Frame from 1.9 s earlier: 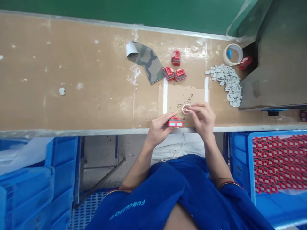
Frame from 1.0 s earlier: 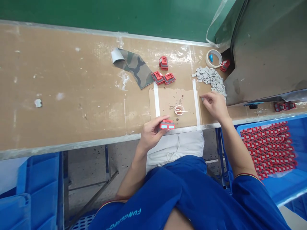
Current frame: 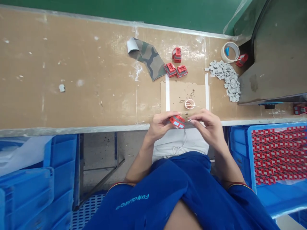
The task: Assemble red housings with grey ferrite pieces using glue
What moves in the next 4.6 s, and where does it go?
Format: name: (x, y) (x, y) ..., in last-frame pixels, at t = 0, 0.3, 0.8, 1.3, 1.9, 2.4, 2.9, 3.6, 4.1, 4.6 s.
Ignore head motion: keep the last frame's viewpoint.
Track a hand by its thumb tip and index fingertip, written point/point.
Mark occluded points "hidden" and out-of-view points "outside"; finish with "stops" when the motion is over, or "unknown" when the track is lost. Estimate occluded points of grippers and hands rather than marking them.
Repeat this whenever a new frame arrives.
red plastic housing: (177, 121) (177, 122) (178, 123) (178, 122) (178, 115) (177, 118) (179, 118) (173, 116) (173, 115) (173, 119)
small grey ferrite piece: (189, 121) (182, 118) (183, 120) hidden hidden hidden hidden hidden hidden hidden
left hand: (179, 125)/(180, 114) (179, 125)/(180, 113) (180, 126)/(182, 114) (180, 126)/(183, 116) (179, 124)/(180, 108) (178, 125)/(180, 114) (179, 127)/(181, 113) (174, 123)/(177, 111) (174, 121)/(176, 110) (175, 124)/(177, 115)
right hand: (191, 119)/(189, 120) (183, 119)/(181, 119) (184, 119)/(183, 123) (185, 123)/(179, 124) (184, 120)/(180, 118) (181, 121)/(180, 124) (183, 124)/(182, 127) (180, 125)/(177, 122) (177, 120)/(176, 122) (179, 123)/(182, 130)

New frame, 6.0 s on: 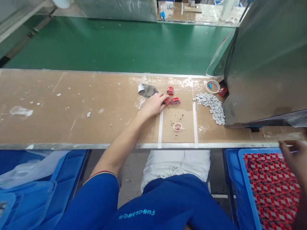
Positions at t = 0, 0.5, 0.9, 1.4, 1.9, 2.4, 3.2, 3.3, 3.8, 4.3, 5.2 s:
red plastic housing: (166, 101) (151, 132) (160, 134) (165, 137) (164, 136) (164, 135) (162, 140) (162, 140) (163, 141) (165, 139) (165, 138)
thin glue applicator stick: (180, 128) (179, 129) (179, 124) (175, 134) (178, 131) (180, 129) stops
left hand: (164, 104)/(170, 99) (154, 128)/(160, 123) (168, 140)/(169, 130) (172, 141)/(170, 135) (171, 141)/(170, 134) (168, 139)/(170, 129) (167, 143)/(168, 135) (167, 143)/(169, 135) (167, 143)/(169, 135) (168, 148)/(170, 133) (169, 146)/(170, 135)

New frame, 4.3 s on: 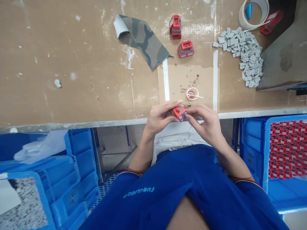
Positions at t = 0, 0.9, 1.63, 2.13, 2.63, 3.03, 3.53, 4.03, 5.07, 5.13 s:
red plastic housing: (179, 113) (178, 110) (177, 111) (274, 121) hidden hidden hidden hidden hidden hidden
red plastic housing: (186, 49) (186, 49) (186, 49) (186, 53) (154, 66) (172, 93) (174, 104) stops
left hand: (182, 123)/(182, 104) (181, 119)/(181, 105) (180, 118)/(178, 105) (190, 65)/(192, 53) (174, 70)/(164, 54) (175, 97)/(173, 88) (178, 111)/(177, 101) stops
right hand: (186, 115)/(183, 115) (184, 115)/(182, 119) (180, 114)/(181, 119) (280, 128)/(279, 132) outside (237, 114)/(235, 103) (202, 90)/(200, 92) (209, 94)/(208, 97) (204, 95)/(202, 98) (200, 96)/(198, 95)

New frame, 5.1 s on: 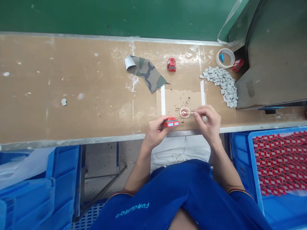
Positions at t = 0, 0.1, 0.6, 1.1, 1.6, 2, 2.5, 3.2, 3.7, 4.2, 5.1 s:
red plastic housing: (171, 123) (171, 123) (171, 124) (170, 124) (171, 129) (171, 130) (171, 130) (175, 134) (173, 128) (171, 127) (172, 130)
small grey ferrite piece: hidden hidden (200, 74) (188, 89) (178, 127) (177, 126) hidden hidden hidden hidden hidden
left hand: (174, 126)/(174, 120) (173, 127)/(174, 120) (174, 127)/(174, 119) (173, 127)/(174, 117) (174, 132)/(175, 122) (174, 131)/(177, 122) (173, 131)/(177, 124) (175, 132)/(179, 129) (177, 136)/(177, 118) (176, 134)/(176, 122) (174, 139)/(175, 124)
right hand: (195, 114)/(193, 117) (191, 114)/(190, 114) (202, 75)/(199, 78) (191, 88)/(188, 91) (181, 128)/(176, 130) (180, 125)/(176, 129) (180, 131)/(174, 130) (182, 134)/(179, 138) (179, 131)/(175, 130) (177, 130)/(176, 133) (177, 134)/(177, 138)

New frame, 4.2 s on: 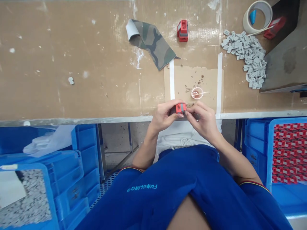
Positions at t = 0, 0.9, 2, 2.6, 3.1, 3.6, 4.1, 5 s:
red plastic housing: (182, 31) (182, 31) (159, 73) (179, 104) (181, 106) stops
thin glue applicator stick: (201, 93) (201, 93) (201, 93) (203, 93) (202, 91) (192, 102) (191, 102) (201, 95)
left hand: (186, 117)/(186, 104) (184, 121)/(185, 105) (177, 82)/(167, 58) (185, 111)/(181, 99) (184, 111)/(184, 102) (185, 110)/(185, 104) stops

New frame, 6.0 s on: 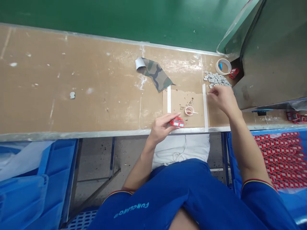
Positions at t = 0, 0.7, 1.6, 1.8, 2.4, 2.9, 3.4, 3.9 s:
red plastic housing: (177, 122) (177, 124) (181, 126) (178, 122) (177, 123) (176, 123) (176, 124) (178, 130)
small grey ferrite piece: (208, 93) (181, 122) hidden hidden hidden hidden hidden hidden
left hand: (179, 126)/(180, 115) (179, 128)/(180, 117) (182, 134)/(182, 118) (181, 130)/(180, 118) (180, 130)/(179, 118) (178, 131)/(178, 120) (179, 131)/(178, 121) (180, 142)/(183, 126)
right hand: (209, 96)/(208, 97) (184, 121)/(183, 124) (185, 127)/(183, 128) (183, 126)/(180, 128) (181, 127)/(179, 128) (179, 128)/(177, 130) (178, 128)/(179, 131) (183, 139)/(181, 139)

